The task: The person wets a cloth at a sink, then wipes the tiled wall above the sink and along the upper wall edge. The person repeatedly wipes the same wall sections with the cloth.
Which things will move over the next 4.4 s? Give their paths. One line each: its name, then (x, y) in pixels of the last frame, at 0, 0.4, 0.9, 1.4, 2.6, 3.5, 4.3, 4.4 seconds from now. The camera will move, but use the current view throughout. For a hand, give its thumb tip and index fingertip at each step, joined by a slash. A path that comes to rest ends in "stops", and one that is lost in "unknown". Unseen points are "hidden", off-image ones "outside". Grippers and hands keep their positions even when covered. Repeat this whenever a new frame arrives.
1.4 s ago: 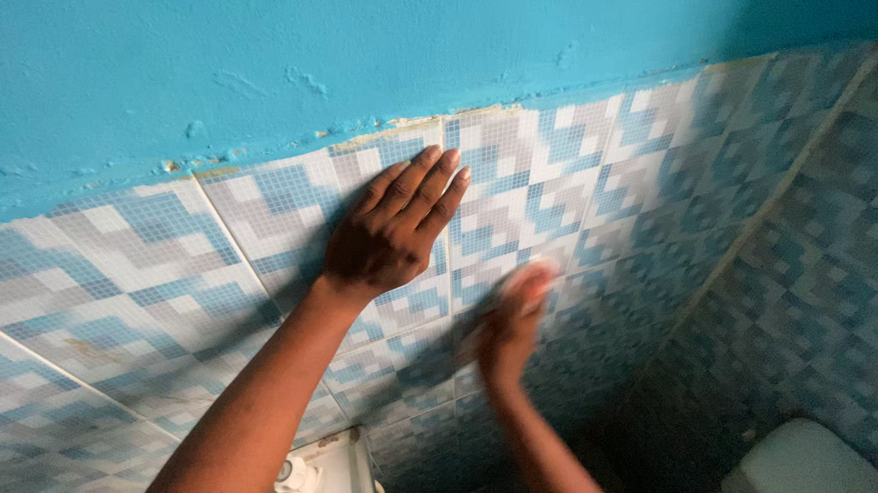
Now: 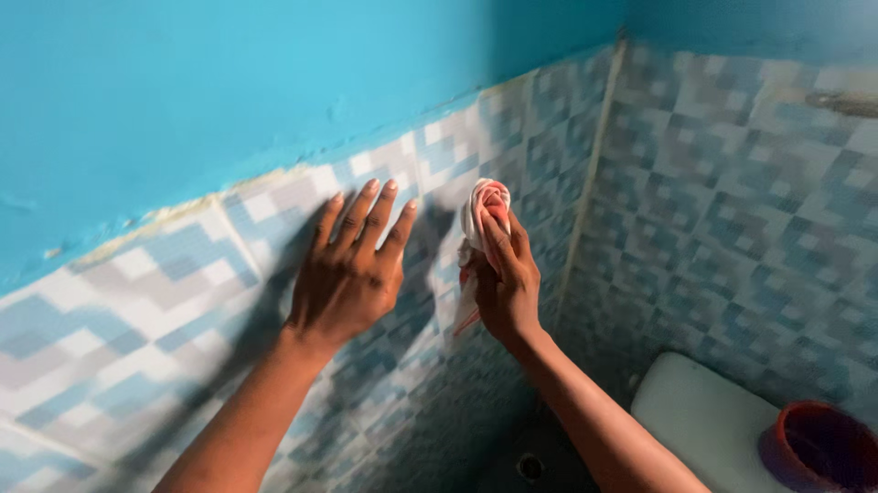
red and white cloth: (483, 219) (456, 169) (439, 130) (421, 115) (492, 135) (477, 163) (496, 210) (458, 245)
left hand: (397, 249)/(409, 203) (418, 201)/(424, 146) (414, 185)/(416, 126) (415, 190)/(419, 123) (411, 167)/(414, 101) (424, 171)/(432, 100) (423, 188)/(426, 122) (427, 198)/(426, 124)
right hand: (487, 257)/(483, 214) (450, 227)/(441, 186) (425, 186)/(424, 129) (428, 160)/(441, 110) (495, 147)/(501, 124) (475, 177)/(488, 157) (498, 218)/(510, 192) (460, 244)/(476, 215)

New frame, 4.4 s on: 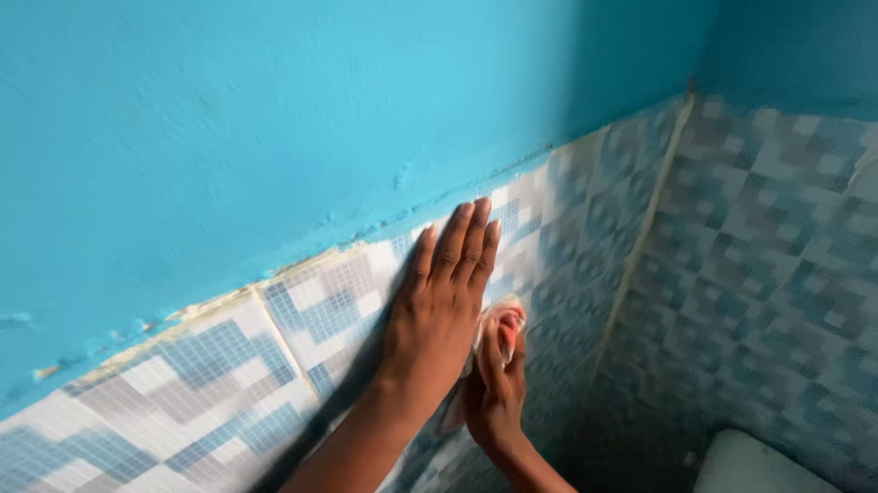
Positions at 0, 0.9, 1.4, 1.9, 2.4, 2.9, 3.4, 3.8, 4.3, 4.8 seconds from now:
red and white cloth: (501, 329) (538, 305) (562, 257) (682, 193) (629, 146) (642, 134) (658, 123) (614, 181) (643, 115) (646, 184)
left hand: (484, 292)/(495, 214) (470, 283)/(498, 214) (512, 326)/(506, 244) (596, 307)/(597, 221) (608, 276)/(584, 207) (588, 286)/(571, 222) (575, 270)/(557, 216) (577, 267)/(556, 210) (573, 274)/(555, 221) (574, 283)/(548, 232)
right hand: (505, 330)/(523, 296) (523, 312)/(556, 286) (533, 283)/(562, 240) (654, 206)/(692, 170) (617, 178)/(639, 130) (624, 158)/(636, 121) (642, 146)/(673, 103) (584, 216)/(627, 175) (625, 152)/(662, 108) (640, 192)/(667, 168)

